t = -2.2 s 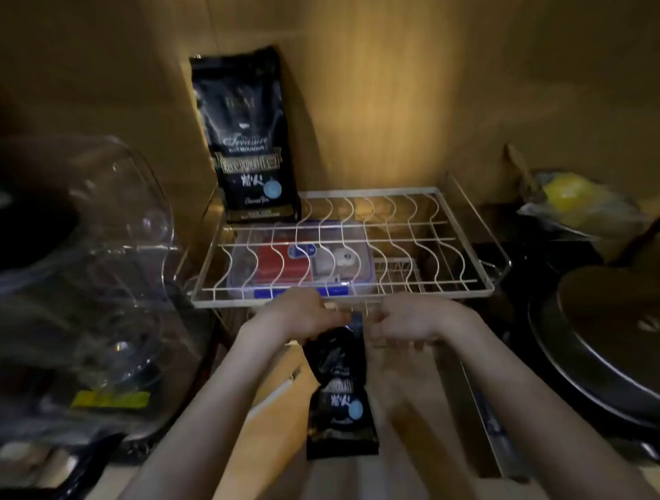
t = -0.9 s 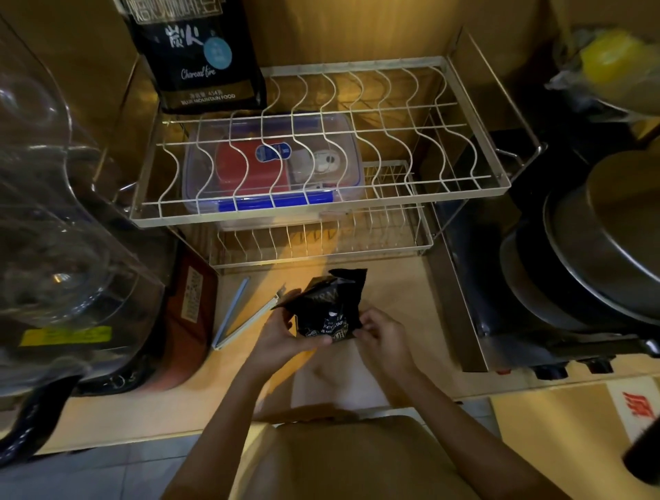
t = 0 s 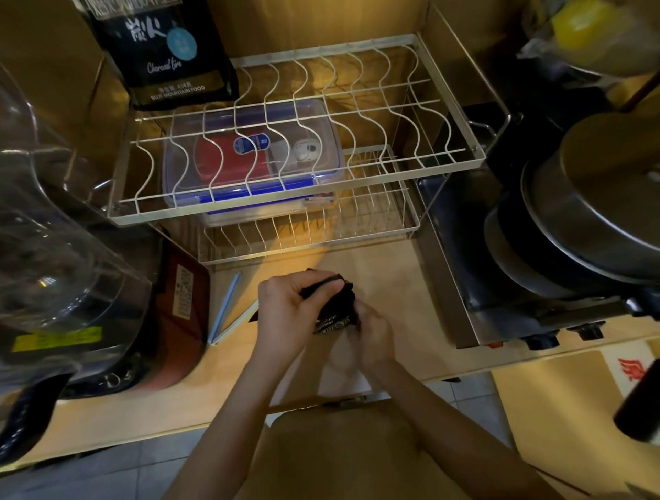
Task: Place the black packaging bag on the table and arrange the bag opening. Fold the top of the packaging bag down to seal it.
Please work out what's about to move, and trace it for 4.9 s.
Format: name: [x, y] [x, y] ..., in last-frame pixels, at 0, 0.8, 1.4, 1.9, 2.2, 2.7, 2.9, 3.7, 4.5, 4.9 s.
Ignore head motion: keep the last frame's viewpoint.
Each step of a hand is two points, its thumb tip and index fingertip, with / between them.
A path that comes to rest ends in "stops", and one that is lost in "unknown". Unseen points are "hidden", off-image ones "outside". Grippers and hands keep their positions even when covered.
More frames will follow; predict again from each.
opened black coffee bag: [332, 308] [324, 303] [316, 288] [314, 274] [307, 269] [318, 289] [323, 288] [344, 286] [341, 291] [339, 291]
left hand: [335, 280]/[341, 270] [339, 309]/[348, 298] [325, 226]/[324, 211] [300, 333]/[290, 327] [300, 333]/[286, 328] [300, 335]/[287, 334] [302, 334]/[292, 330] [307, 328]/[303, 319] [304, 327]/[302, 323] [306, 331]/[300, 331]
right hand: [350, 328]/[344, 307] [359, 301]/[352, 303] [350, 330]/[347, 309] [350, 321]/[350, 311] [310, 281]/[307, 282] [291, 275]/[289, 276] [296, 270]/[295, 272] [327, 262]/[330, 267] [310, 259]/[314, 252] [311, 267]/[309, 256]

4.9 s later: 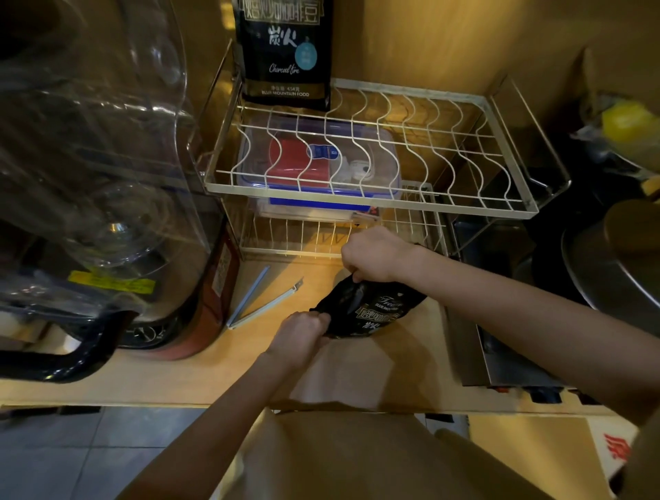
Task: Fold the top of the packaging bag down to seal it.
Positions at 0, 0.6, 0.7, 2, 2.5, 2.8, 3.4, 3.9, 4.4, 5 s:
opened black coffee bag: [371, 302] [381, 300] [381, 299] [359, 300] [358, 294] [354, 293] [349, 293] [347, 301] [349, 307] [356, 318]
left hand: [329, 334]/[322, 333] [365, 312]/[355, 289] [364, 312]/[355, 290] [347, 292]/[342, 288] [341, 272]/[338, 275] [335, 276]/[332, 274] [330, 265]/[307, 232] [330, 278]/[330, 269] [331, 279]/[334, 275] [394, 287]/[391, 281]
right hand: [354, 273]/[353, 263] [371, 267]/[361, 259] [371, 268]/[362, 259] [374, 284]/[369, 270] [377, 303]/[376, 279] [381, 289]/[381, 284] [383, 271]/[390, 260] [381, 285]/[379, 270] [381, 283]/[378, 274] [376, 337]/[383, 326]

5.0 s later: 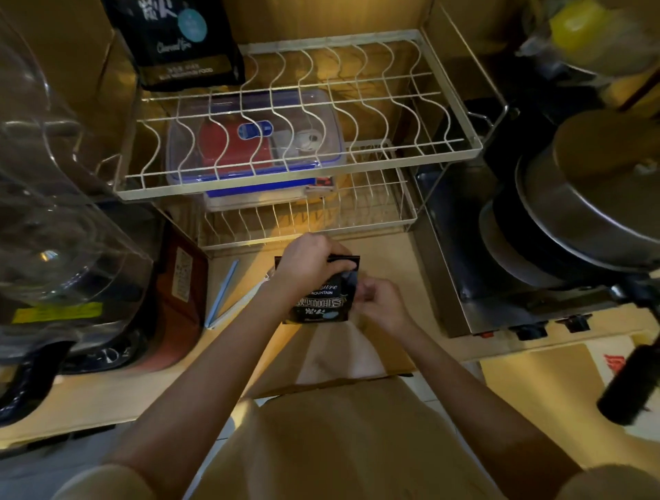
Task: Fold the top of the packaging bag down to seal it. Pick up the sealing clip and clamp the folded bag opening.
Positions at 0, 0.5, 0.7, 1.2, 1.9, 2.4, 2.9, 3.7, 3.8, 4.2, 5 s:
opened black coffee bag: [324, 295] [323, 292] [325, 290] [325, 294] [316, 291] [313, 285] [303, 297] [311, 296] stops
light blue sealing clip: [229, 298] [229, 298] [229, 298] [229, 298] [229, 298] [229, 298] [240, 287] [247, 294] [242, 282] [244, 303] [261, 268]
left hand: [354, 257]/[352, 251] [339, 249]/[337, 247] [342, 250]/[340, 248] [339, 259]/[337, 255] [331, 263]/[323, 245] [277, 263]/[275, 261] [237, 306]/[232, 290] [230, 324]/[231, 323] [231, 317]/[234, 317] [232, 320]/[242, 317] [217, 300]/[236, 290]
right hand: [351, 309]/[353, 297] [351, 298]/[353, 293] [353, 302]/[351, 295] [350, 308]/[354, 307] [334, 269]/[326, 243] [338, 254]/[333, 247] [321, 259]/[320, 256] [331, 258]/[325, 255] stops

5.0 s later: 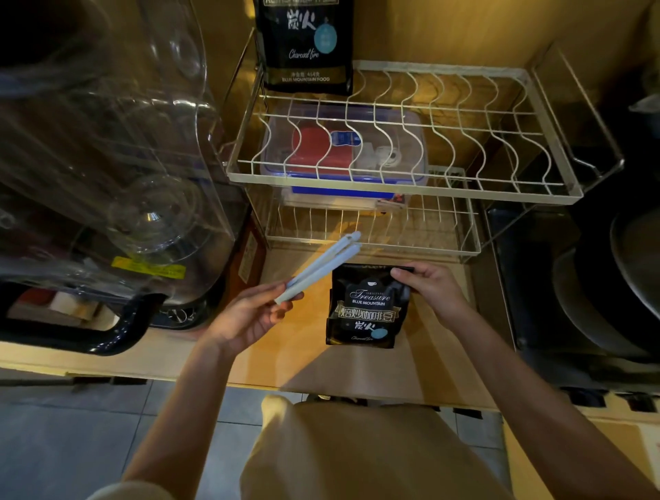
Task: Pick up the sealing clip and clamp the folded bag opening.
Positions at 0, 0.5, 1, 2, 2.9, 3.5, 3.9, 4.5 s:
opened black coffee bag: [367, 306] [366, 309] [366, 310] [369, 313] [371, 320] [375, 321] [373, 321] [370, 318]
light blue sealing clip: [321, 268] [354, 285] [366, 287] [373, 283] [387, 287] [392, 291] [324, 280] [410, 280]
left hand: [288, 289]/[301, 283] [322, 273]/[328, 273] [333, 265]/[339, 282] [341, 288]/[344, 271] [396, 293]/[400, 279] [400, 282]/[406, 277] [395, 278]/[401, 274] [393, 277]/[399, 267]
right hand: [393, 273]/[391, 270] [392, 275]/[386, 271] [386, 273]/[380, 270] [392, 293]/[399, 257] [409, 297]/[403, 278] [417, 293]/[406, 280] [431, 288]/[420, 273] [408, 285]/[399, 281]

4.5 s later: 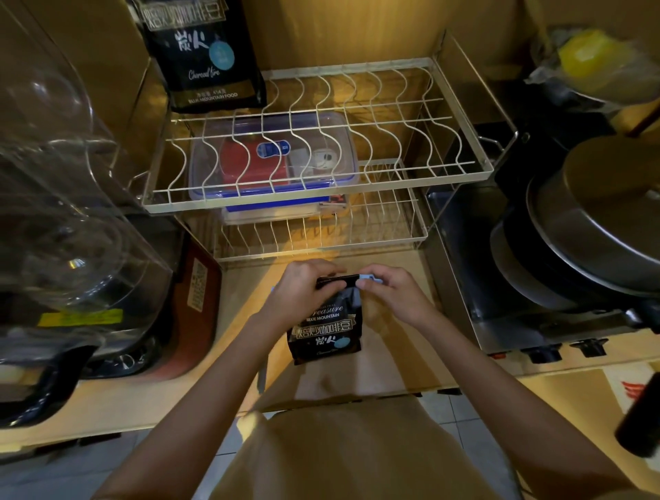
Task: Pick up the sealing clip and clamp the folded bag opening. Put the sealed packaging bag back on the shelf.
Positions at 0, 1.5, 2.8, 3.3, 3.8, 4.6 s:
opened black coffee bag: [327, 323] [322, 324] [327, 332] [324, 336] [326, 330] [303, 49]
light blue sealing clip: [356, 278] [320, 292] [337, 292] [333, 301] [330, 297] outside
left hand: [341, 278]/[346, 266] [297, 294]/[285, 273] [340, 291]/[340, 279] [337, 303]/[325, 267] [313, 368]/[302, 320] [281, 130]/[277, 80]
right hand: [359, 282]/[350, 280] [363, 284]/[356, 270] [363, 295]/[362, 282] [340, 359]/[338, 319] [347, 363]/[343, 320] [356, 100]/[350, 32]

